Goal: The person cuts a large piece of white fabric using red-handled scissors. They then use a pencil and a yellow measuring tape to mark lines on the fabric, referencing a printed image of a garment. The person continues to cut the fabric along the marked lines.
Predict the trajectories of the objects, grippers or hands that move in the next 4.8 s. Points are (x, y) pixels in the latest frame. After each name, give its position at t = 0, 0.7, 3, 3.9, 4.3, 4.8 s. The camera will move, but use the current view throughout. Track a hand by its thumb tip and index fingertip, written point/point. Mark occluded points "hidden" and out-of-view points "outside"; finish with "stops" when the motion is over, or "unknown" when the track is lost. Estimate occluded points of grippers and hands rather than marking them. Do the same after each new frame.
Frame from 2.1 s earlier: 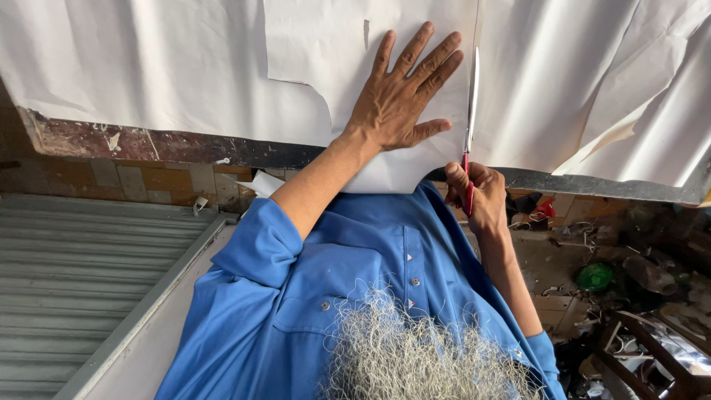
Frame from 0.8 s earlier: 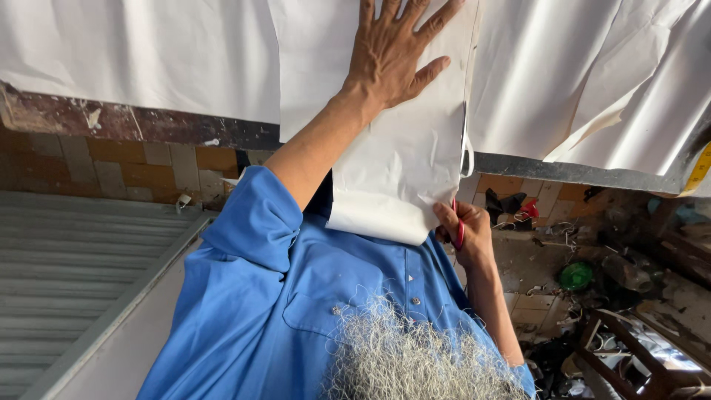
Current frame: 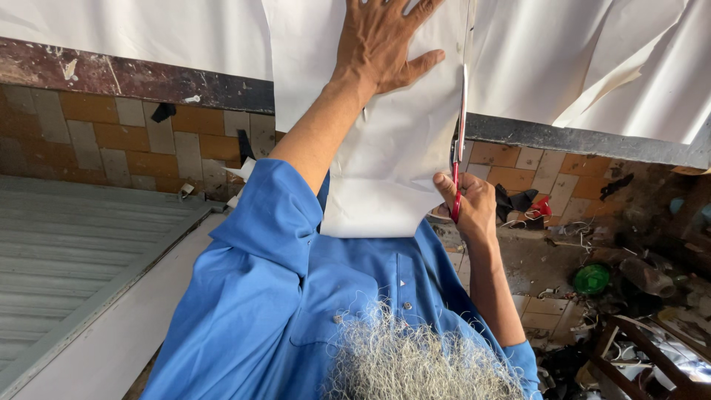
red-handled scissors: (459, 150) (461, 127) (455, 141) (442, 111) (441, 85) (442, 85)
white pattern piece with a small slit: (383, 106) (383, 104) (369, 85) (345, 64) (341, 60) (334, 52)
left hand: (441, 52)/outside (447, 53)/outside (435, 39)/outside (423, 41)/outside stops
right hand: (438, 176)/(444, 197) (444, 143)/(449, 173) (447, 165)/(442, 187) (427, 134)/(433, 162) (426, 109)/(433, 142) (425, 100)/(432, 134)

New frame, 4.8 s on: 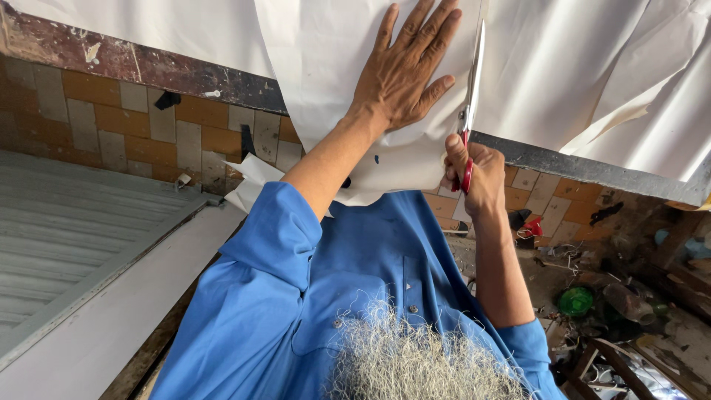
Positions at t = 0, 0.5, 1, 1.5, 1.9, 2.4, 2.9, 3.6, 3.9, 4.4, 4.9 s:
red-handled scissors: (468, 120) (471, 119) (471, 102) (469, 105) (472, 89) (473, 99) (472, 97) (474, 76) (476, 51) (477, 33) (550, 63)
white pattern piece with a small slit: (361, 78) (360, 67) (355, 71) (355, 69) (355, 72) (379, 57) (402, 43) (389, 33) (390, 35) (390, 36) (430, 33)
right hand: (451, 135)/(452, 165) (457, 138)/(455, 166) (452, 117)/(452, 147) (451, 119)/(451, 148) (456, 101)/(454, 136) (454, 109)/(457, 146) (454, 98)/(455, 136) (452, 69)/(458, 114) (457, 43)/(460, 91) (457, 18)/(461, 76) (537, 68)/(535, 98)

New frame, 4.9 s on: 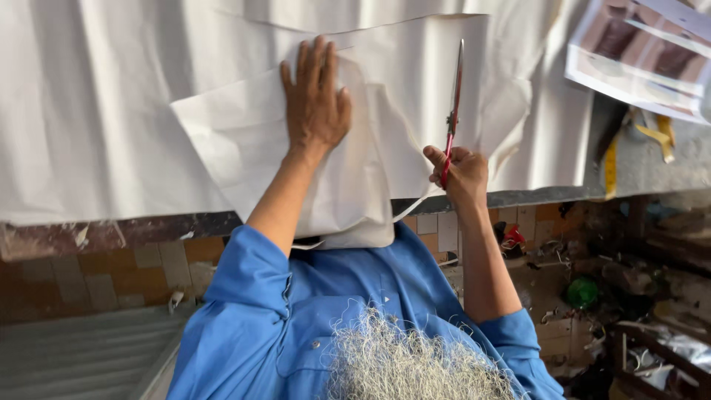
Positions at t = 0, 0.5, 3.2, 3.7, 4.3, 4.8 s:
red-handled scissors: (452, 122) (502, 162) stops
white pattern piece with a small slit: (322, 172) (418, 178) (183, 85) stops
white pattern piece with pencil lines: hidden hidden outside (533, 35) (501, 48) (494, 41)
left hand: (344, 89)/(329, 44) (415, 93)/(424, 72) (416, 4)/outside (433, 19)/outside (361, 67)/(333, 49) (324, 178)/(352, 128)
right hand: (428, 147)/(437, 165) (430, 126)/(446, 93) outside (653, 84)/(665, 73) (510, 113)/(519, 136) (387, 99)/(392, 56)

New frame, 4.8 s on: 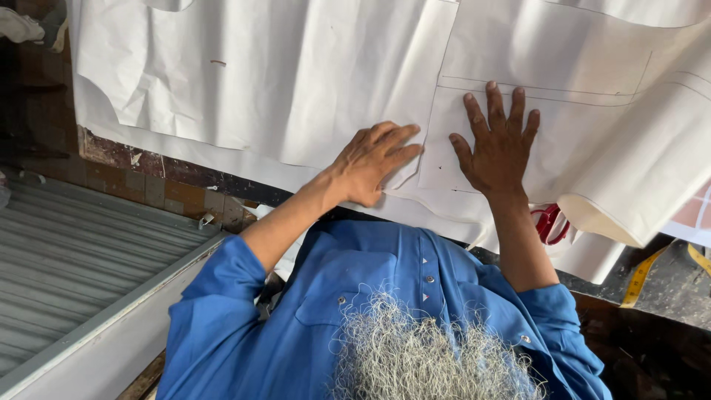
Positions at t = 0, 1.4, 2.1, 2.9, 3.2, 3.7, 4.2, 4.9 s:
white pattern piece with pencil lines: (578, 106) (590, 99) (590, 131) (589, 149) (587, 132) stops
left hand: (373, 188)/(412, 151) (429, 174)/(440, 132) (432, 179)/(441, 143) (432, 184)/(439, 161) (425, 187)/(433, 160) (421, 179)/(427, 153) (429, 183)/(438, 156) (425, 174)/(435, 152)
right hand: (452, 134)/(469, 96) (547, 192)/(593, 212) (538, 205)/(552, 200) (545, 207)/(543, 222) (637, 252)/(616, 286) outside outside (441, 102)/(443, 106)

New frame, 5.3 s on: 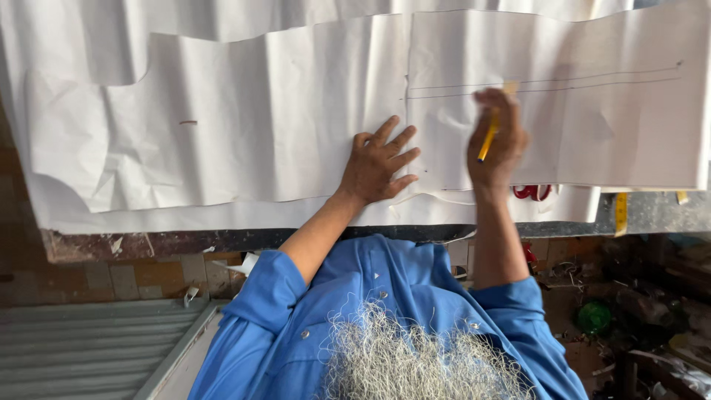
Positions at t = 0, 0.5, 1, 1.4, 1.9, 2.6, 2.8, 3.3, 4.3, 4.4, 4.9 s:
white pattern piece with pencil lines: (550, 98) (602, 57) (606, 47) stops
yellow pencil: (489, 136) outside outside (645, 162) (557, 212) (482, 145) (503, 153) (519, 154) (524, 150) (536, 153) (533, 152)
printed sheet with garment photos: outside outside (665, 132) (610, 123) (521, 133) (403, 178) (414, 177) (424, 179) (424, 173) stops
thin white offcut strip: (444, 200) (444, 200) (429, 220) (504, 242) stops
left hand: (416, 178)/(418, 152) (412, 168)/(402, 134) (381, 152)/(380, 137) (384, 163)/(375, 156) (409, 195)/(400, 139) (359, 167)/(317, 135) (366, 160)/(329, 137) (363, 156)/(342, 156) (352, 160)/(327, 146) (352, 157)/(330, 145) (356, 156)/(333, 142)
right hand: (492, 99)/(498, 89) (709, 90)/outside unknown

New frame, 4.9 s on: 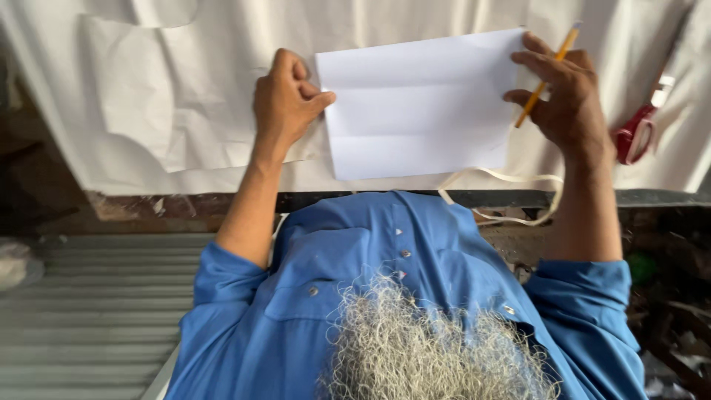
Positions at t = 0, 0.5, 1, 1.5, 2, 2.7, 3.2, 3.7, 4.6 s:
yellow pencil: (548, 74) (546, 82) (541, 77) (535, 85) (523, 88) (359, 52) (407, 48) (523, 102) (396, 81)
printed sheet with garment photos: (418, 106) (416, 111) (412, 108) (411, 114) (412, 115) (423, 117) (423, 117) (412, 123) (301, 120)
left hand: (337, 90)/(307, 73) (333, 94)/(304, 80) (325, 92)/(294, 83) (323, 95)/(294, 87) (355, 119)/(387, 86) (386, 130)/(414, 97) (383, 130)/(416, 93) (351, 129)/(358, 90) (237, 105)/(225, 90)
right hand: (510, 101)/(520, 62) (504, 106)/(516, 65) (498, 100)/(509, 63) (500, 109)/(506, 69) (493, 108)/(498, 67) (339, 57)/(340, 49) (388, 55)/(389, 51) (507, 93)/(516, 84) (369, 89)/(385, 68)

